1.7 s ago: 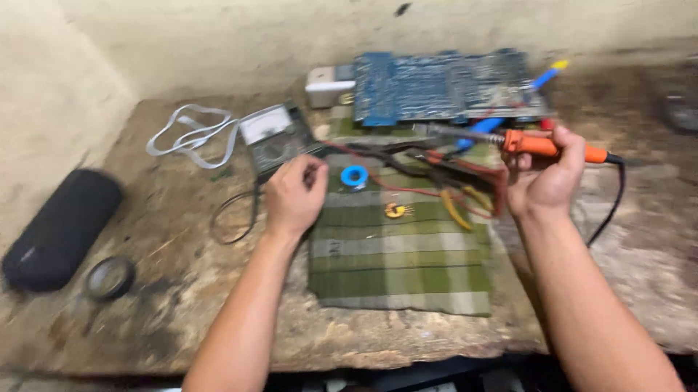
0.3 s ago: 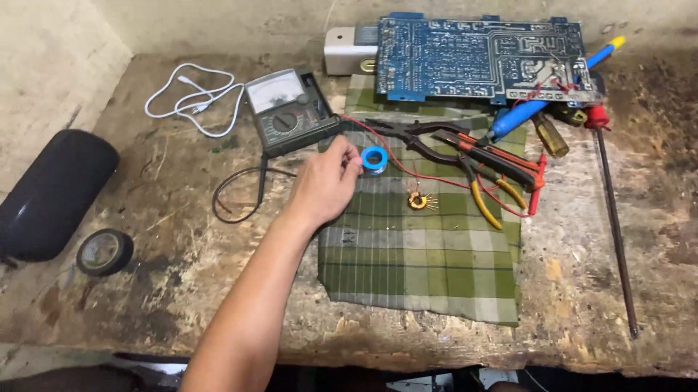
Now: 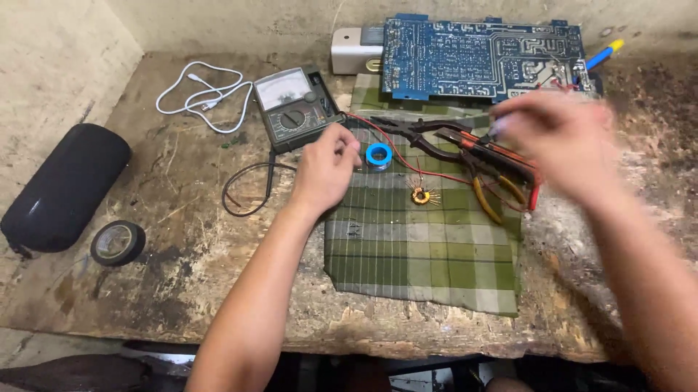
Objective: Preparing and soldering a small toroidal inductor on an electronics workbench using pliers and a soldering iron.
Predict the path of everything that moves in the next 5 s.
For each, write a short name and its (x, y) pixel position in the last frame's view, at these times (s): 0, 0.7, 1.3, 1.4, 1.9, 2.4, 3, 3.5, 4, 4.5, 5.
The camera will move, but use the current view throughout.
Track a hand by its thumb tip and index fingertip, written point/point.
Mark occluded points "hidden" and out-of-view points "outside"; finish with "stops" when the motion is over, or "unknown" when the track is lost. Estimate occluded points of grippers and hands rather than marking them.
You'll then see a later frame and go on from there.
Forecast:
yellow-handled pliers: (480, 181) (480, 181) (480, 181) (480, 181) (480, 181) (482, 129) (376, 146) (370, 146) (370, 146) (368, 137) (360, 136)
left hand: (355, 149)/(355, 150) (320, 126)/(319, 129) (324, 128)/(322, 131) (326, 128)/(322, 129) (341, 131)/(345, 131) (347, 134)/(351, 129) (335, 124)/(335, 122) (335, 125)/(340, 120) (337, 128)/(343, 122) (336, 125)/(343, 121) (328, 125)/(341, 120)
right hand: (500, 128)/(500, 107) (362, 178)/(361, 175) (366, 191)/(374, 185) (386, 196)/(396, 188) (619, 122)/(616, 131) (484, 125)/(493, 128) (363, 149)/(372, 152) (360, 152)/(368, 151) (361, 152)/(372, 153) (360, 147)/(378, 160) (358, 146)/(380, 163)

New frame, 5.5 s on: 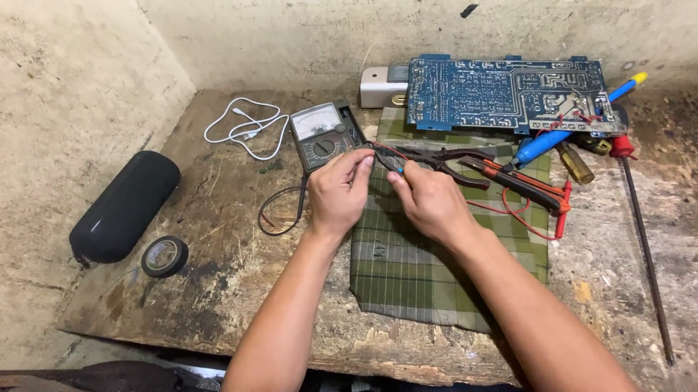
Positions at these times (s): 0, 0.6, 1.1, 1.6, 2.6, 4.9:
yellow-handled pliers: (394, 168) (463, 131) (500, 172) (534, 204) stops
small yellow toroidal inductor: (445, 219) (445, 219) (445, 219) (445, 217) (444, 197) (380, 189)
left hand: (368, 158)/(375, 157) (350, 153)/(361, 146) (370, 161)/(378, 164) (391, 184)/(390, 177) (404, 197)/(410, 189) (381, 191)/(382, 187)
right hand: (392, 178)/(410, 188) (460, 140)/(454, 170) (487, 172)/(510, 186) (443, 233)/(448, 210) (445, 210)/(442, 192) unknown

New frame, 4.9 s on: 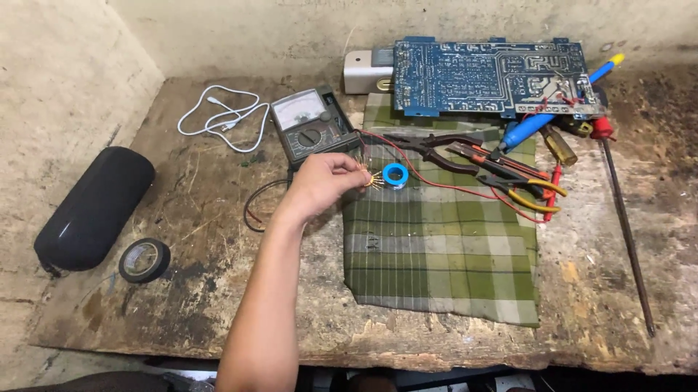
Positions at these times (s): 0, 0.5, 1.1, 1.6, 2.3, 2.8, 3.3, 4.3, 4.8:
orange soldering iron: hidden hidden (697, 73) (499, 157) (489, 166) stops

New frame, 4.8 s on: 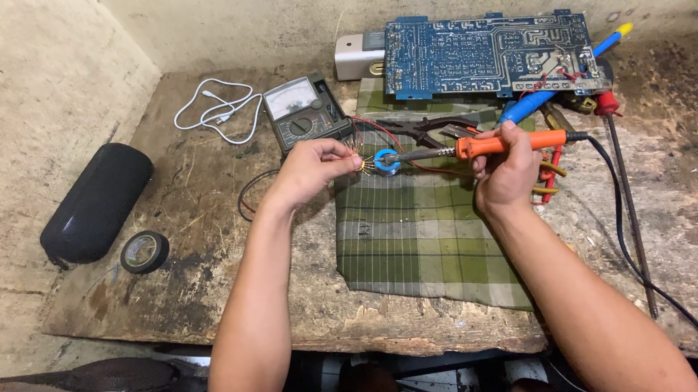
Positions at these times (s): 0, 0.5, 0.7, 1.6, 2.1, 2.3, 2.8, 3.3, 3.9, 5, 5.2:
left hand: (358, 161)/(357, 155) (360, 161)/(358, 155) (359, 161)/(357, 155) (360, 164)/(358, 156) (362, 181)/(356, 168) stops

